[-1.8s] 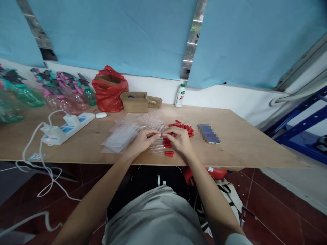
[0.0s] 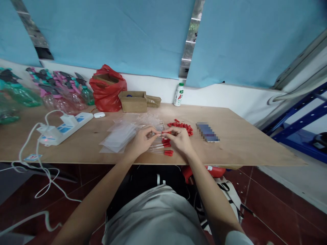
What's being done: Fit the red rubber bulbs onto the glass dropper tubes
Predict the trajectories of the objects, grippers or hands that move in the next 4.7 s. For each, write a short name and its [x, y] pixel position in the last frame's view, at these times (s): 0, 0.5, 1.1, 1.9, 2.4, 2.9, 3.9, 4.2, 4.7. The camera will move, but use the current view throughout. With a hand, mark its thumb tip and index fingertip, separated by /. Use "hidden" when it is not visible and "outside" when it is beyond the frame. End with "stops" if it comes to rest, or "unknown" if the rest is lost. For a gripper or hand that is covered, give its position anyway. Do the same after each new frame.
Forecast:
red rubber bulb: [166, 133] [166, 132] [168, 130] [168, 130] [167, 130] [166, 132] [167, 131] [166, 133] [169, 127]
clear glass dropper tube: [157, 133] [156, 133] [157, 130] [157, 130] [157, 130] [156, 131] [157, 131] [156, 132] [158, 127]
left hand: [160, 134]/[159, 136] [160, 134]/[159, 135] [158, 131]/[158, 132] [159, 131]/[158, 132] [159, 131]/[158, 134] [159, 131]/[159, 134] [160, 132]/[158, 133] [159, 133]/[158, 134] [142, 117]/[153, 123]
right hand: [162, 135]/[162, 133] [162, 135]/[162, 133] [165, 131]/[164, 129] [165, 131]/[164, 130] [165, 131]/[164, 132] [164, 133]/[163, 132] [164, 133]/[164, 132] [164, 134]/[163, 132] [166, 130]/[166, 127]

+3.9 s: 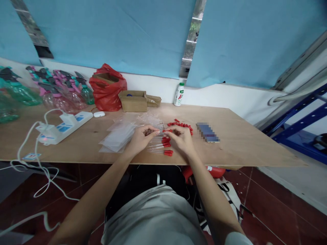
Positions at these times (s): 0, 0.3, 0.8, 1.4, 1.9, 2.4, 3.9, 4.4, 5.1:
left hand: [160, 132]/[158, 133] [159, 133]/[158, 134] [142, 117]/[153, 123] [140, 121]/[142, 129] [141, 121]/[144, 129] [142, 120]/[145, 129] [142, 122]/[144, 129] [142, 122]/[146, 130] [140, 119]/[147, 125]

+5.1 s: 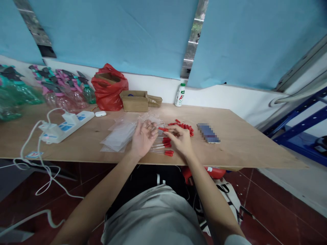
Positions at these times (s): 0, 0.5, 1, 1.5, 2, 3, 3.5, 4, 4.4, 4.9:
red rubber bulb: [163, 129] [166, 127] [169, 135] [166, 138] [167, 138] [167, 138] [167, 138] [167, 138] hidden hidden
clear glass dropper tube: [154, 127] [156, 126] [159, 137] [158, 139] [159, 138] hidden hidden hidden hidden hidden
red rubber bulb: hidden hidden hidden hidden hidden hidden [177, 135] [174, 128] [167, 131] [166, 130]
left hand: [141, 119]/[149, 125] [148, 121]/[149, 122] [159, 140]/[159, 138] [160, 140]/[160, 140] [160, 138]/[161, 137] [161, 135]/[163, 134] [156, 130]/[157, 132] [159, 133]/[160, 133] stops
right hand: [164, 133]/[165, 129] [167, 130]/[167, 127] [170, 137]/[170, 137] [170, 142]/[169, 140] [173, 132]/[169, 133] [168, 133]/[166, 133] [176, 136]/[174, 134] [175, 131]/[173, 128] [165, 133]/[165, 131] [164, 133]/[163, 131]

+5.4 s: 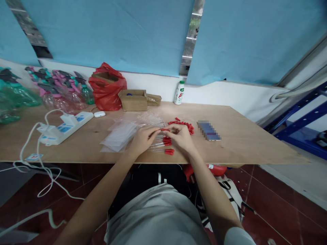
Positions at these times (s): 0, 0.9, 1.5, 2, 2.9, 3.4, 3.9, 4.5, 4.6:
left hand: [159, 131]/[162, 131] [159, 131]/[161, 133] [160, 132]/[163, 132] [160, 132]/[163, 132] [138, 114]/[145, 129] [140, 116]/[146, 130] stops

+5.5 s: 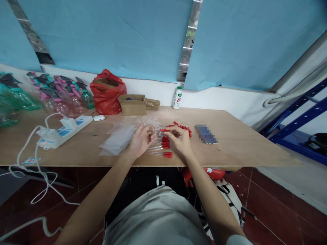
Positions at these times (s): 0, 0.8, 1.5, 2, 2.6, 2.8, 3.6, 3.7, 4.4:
clear glass dropper tube: [155, 130] [158, 134] [158, 137] [158, 137] hidden hidden hidden hidden hidden
red rubber bulb: hidden hidden hidden hidden hidden hidden [187, 127] [186, 125] [166, 132]
left hand: [147, 122]/[152, 131] [154, 132]/[155, 132] [156, 136]/[159, 137] [155, 136]/[158, 135] [160, 136]/[161, 132] [158, 136]/[161, 136] [158, 135]/[159, 136] [158, 135]/[159, 137] [159, 134]/[162, 135]
right hand: [164, 133]/[164, 130] [168, 134]/[167, 133] [171, 134]/[168, 135] [171, 133]/[168, 134] [171, 133]/[169, 135] [164, 134]/[162, 133] [188, 128]/[187, 125] [187, 127]/[186, 121] [163, 135]/[162, 132]

